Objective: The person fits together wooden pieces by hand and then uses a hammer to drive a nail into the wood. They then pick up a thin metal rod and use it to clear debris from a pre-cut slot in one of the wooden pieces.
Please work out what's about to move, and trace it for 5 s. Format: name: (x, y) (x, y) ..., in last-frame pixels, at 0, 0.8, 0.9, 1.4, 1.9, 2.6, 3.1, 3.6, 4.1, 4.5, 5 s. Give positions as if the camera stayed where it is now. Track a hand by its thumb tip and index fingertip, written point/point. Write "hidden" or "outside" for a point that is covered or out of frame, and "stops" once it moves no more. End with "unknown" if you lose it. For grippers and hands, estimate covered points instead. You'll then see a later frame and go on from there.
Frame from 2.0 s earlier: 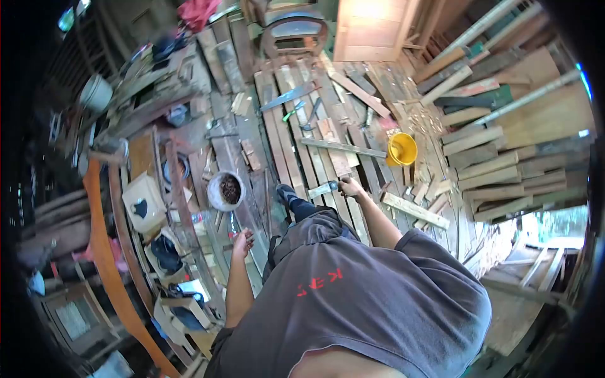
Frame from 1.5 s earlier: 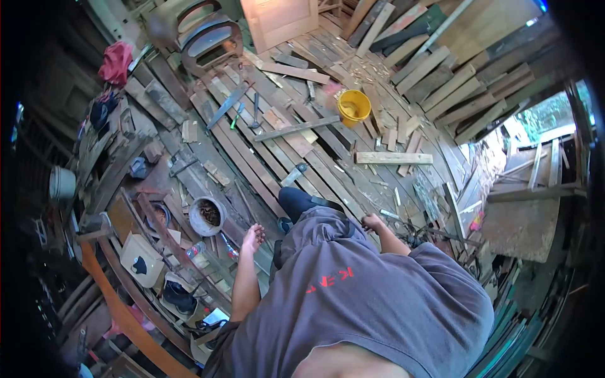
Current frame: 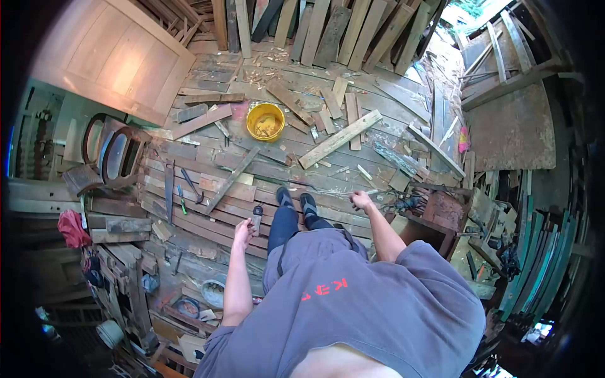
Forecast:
left hand: (249, 217)/(252, 222) (272, 182)/(273, 187) (277, 183)/(277, 189) (303, 211)/(290, 211) (323, 203)/(319, 205) (334, 181)/(331, 181) (338, 181)/(333, 178) (363, 130)/(357, 130) (364, 136)/(360, 134) (362, 134)/(359, 131) (359, 139)/(357, 136)
right hand: (350, 196)/(350, 200) (354, 225)/(351, 227) (353, 225)/(350, 227) (354, 219)/(358, 226) (382, 222)/(377, 223) (386, 197)/(387, 201) (387, 193)/(385, 197) (379, 191)/(378, 192) (357, 179)/(356, 182) (358, 177)/(358, 179) (385, 166)/(384, 166)

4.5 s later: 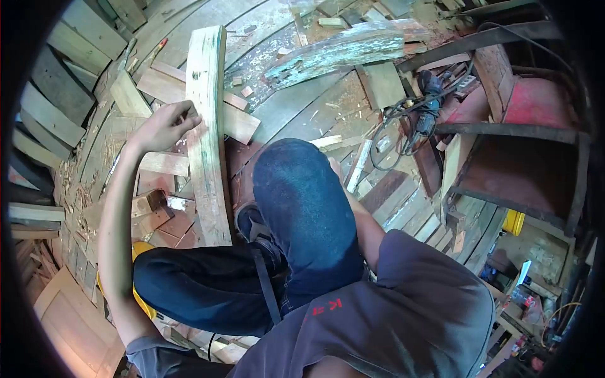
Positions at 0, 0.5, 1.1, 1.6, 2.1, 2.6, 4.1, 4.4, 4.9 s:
long pale weathered plank: (206, 132) (206, 132) (206, 132) (206, 132) (206, 132) (206, 132) (216, 167) (209, 173) (181, 162)
thin nail-like metal rod: hidden hidden (178, 184) (186, 159) (199, 168) (205, 115) (204, 106) (200, 111) (213, 111)
left hand: (198, 119)/(189, 121) (168, 194)/(158, 185) (176, 209)/(178, 189) (170, 179)/(173, 167) (188, 189)/(188, 164) (178, 203)/(172, 177) (225, 219)/(202, 206) (212, 207)/(196, 196) (198, 138)/(203, 139)
right hand: (317, 164)/(320, 166) (355, 107)/(352, 110) (162, 164)/(167, 165) (198, 155)/(201, 157) (216, 167)/(218, 156) (226, 126)/(230, 116) (225, 116)/(228, 108) (221, 121)/(227, 112) (231, 119)/(236, 110)

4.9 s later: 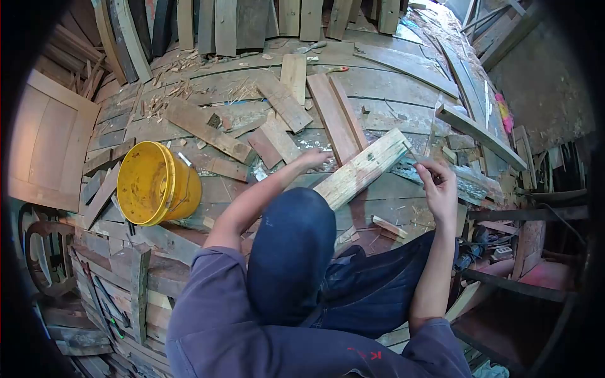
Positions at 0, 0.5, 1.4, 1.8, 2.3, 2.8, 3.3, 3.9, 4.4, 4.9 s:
wooden beam with a slot: (337, 120) (337, 116) (340, 115) (346, 109) (358, 103) (357, 94) (349, 97) (325, 104) (318, 128) (340, 138)
thin nail-like metal rod: (410, 154) (407, 158) (405, 157) (410, 159) (421, 165) (429, 170) (432, 173) (431, 173) (424, 172) (426, 176)
left hand: (330, 154)/(328, 158) (346, 145)/(339, 149) (347, 145)/(332, 146) (349, 140)/(333, 139) (352, 134)/(337, 126) (351, 127)/(336, 116) (345, 122)/(330, 110) (316, 107)/(305, 104) (302, 128)/(298, 131) (309, 163)/(305, 148)
right hand: (419, 167)/(419, 165) (415, 169)/(416, 166) (415, 168)/(415, 164) (419, 169)/(419, 165) (430, 176)/(430, 171) (437, 181)/(437, 177) (441, 183)/(441, 179) (440, 182)/(440, 178) (435, 185)/(435, 181) (436, 185)/(436, 181)

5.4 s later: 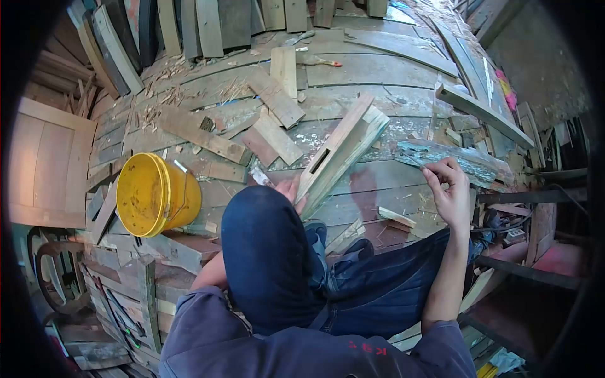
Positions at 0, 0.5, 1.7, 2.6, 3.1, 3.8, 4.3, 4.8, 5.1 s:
wooden beam with a slot: (331, 151) (323, 161) (304, 192) stops
short two-tone stepped wooden block: (271, 142) (271, 142) (271, 142) (273, 115) (326, 104) (389, 147) (390, 168) (348, 110) (304, 89)
thin nail-like metal rod: (414, 165) (377, 178) (365, 190) hidden hidden hidden hidden hidden hidden
left hand: (304, 196)/(297, 175) (298, 212)/(290, 191) (284, 152)/(297, 144) (278, 113)/(271, 92) (342, 80)/(329, 52) (341, 115)/(323, 115) (361, 177)/(386, 156) (339, 113)/(335, 96) (290, 88)/(286, 79)
right hand: (427, 171)/(427, 167) (391, 184)/(391, 181) (377, 196)/(375, 194) (382, 198)/(381, 195) (379, 178)/(383, 162) (436, 160)/(424, 152) (426, 160)/(409, 165) (405, 171)/(401, 174) (404, 175)/(402, 174)

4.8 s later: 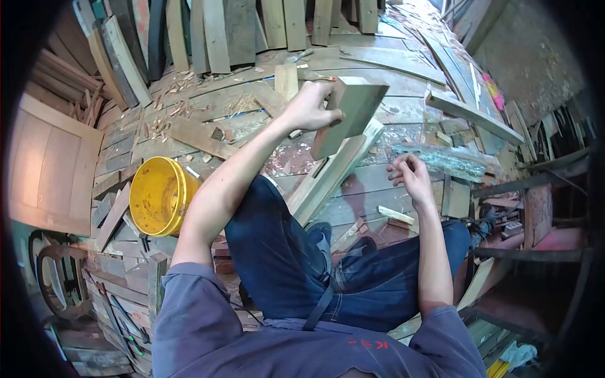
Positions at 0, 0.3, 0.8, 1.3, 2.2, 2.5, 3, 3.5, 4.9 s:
short two-tone stepped wooden block: (348, 112) (311, 97) (306, 103) (337, 126) (331, 134) (330, 135) (332, 134) (334, 138) (370, 192)
left hand: (341, 114)/(337, 101) (301, 96)/(298, 88) (298, 101)/(292, 95) (328, 127)/(321, 116) (323, 159)/(325, 122) (319, 159)/(320, 126) (323, 160)/(321, 129) (317, 153)/(322, 121) (331, 134)/(331, 125)
right hand: (398, 161)/(395, 164) (397, 163)/(395, 163) (400, 165)/(402, 166) (373, 115)/(376, 108) (348, 129)/(346, 105) (347, 129)/(344, 103) (339, 129)/(344, 102) (339, 125)/(354, 104) (376, 160)/(382, 156)

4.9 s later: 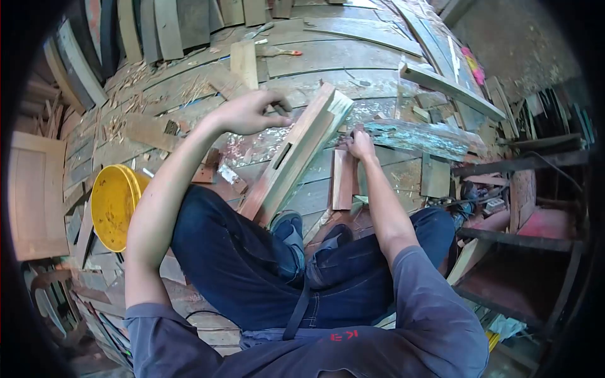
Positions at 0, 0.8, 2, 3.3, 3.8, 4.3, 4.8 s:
thin nail-like metal rod: hidden (345, 126) (282, 147) (284, 153) (283, 154) (282, 155) hidden
left hand: (288, 122)/(289, 110) (297, 113)/(291, 104) (283, 111)/(278, 103) (280, 113)/(276, 105) stops
right hand: (346, 141)/(353, 135) (344, 122)/(348, 122) (284, 153)/(286, 144) (285, 153)/(289, 149) (287, 152)/(289, 148) (286, 153)/(292, 143) (282, 157)/(286, 148)

